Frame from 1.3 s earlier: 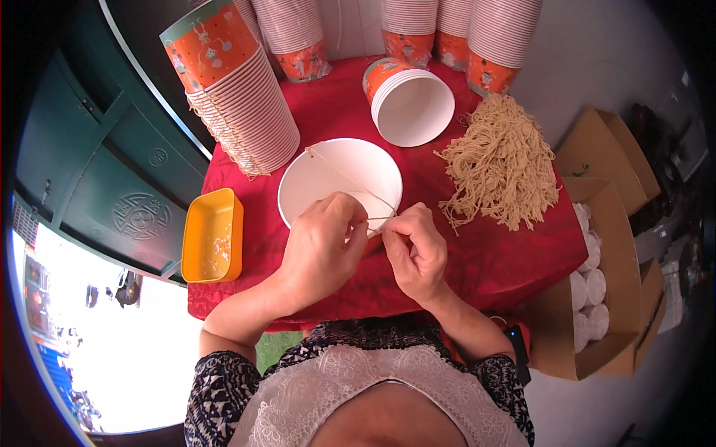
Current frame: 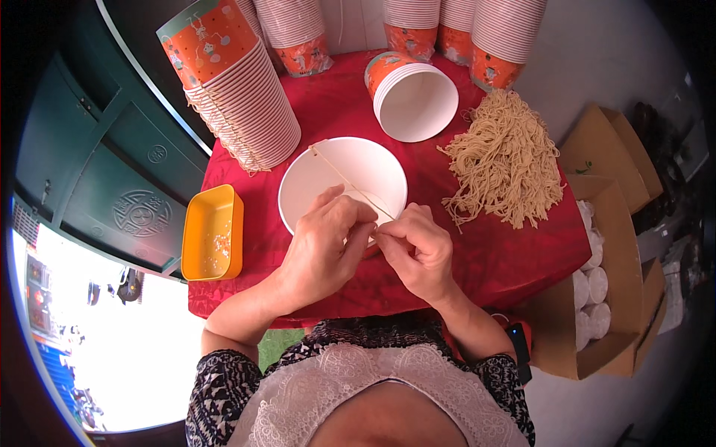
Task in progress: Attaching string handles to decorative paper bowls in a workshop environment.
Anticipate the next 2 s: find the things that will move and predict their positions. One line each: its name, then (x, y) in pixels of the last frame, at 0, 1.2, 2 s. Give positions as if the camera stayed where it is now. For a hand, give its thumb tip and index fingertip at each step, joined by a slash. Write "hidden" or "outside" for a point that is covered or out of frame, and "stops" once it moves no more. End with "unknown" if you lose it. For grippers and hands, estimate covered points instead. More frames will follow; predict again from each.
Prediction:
beige string handle: (360, 192) (376, 183) (375, 181)
left hand: (367, 228)/(366, 222) (363, 242)/(363, 246) (354, 249)/(352, 247)
right hand: (377, 237)/(380, 239) (392, 217)/(412, 221) (399, 219)/(412, 208)

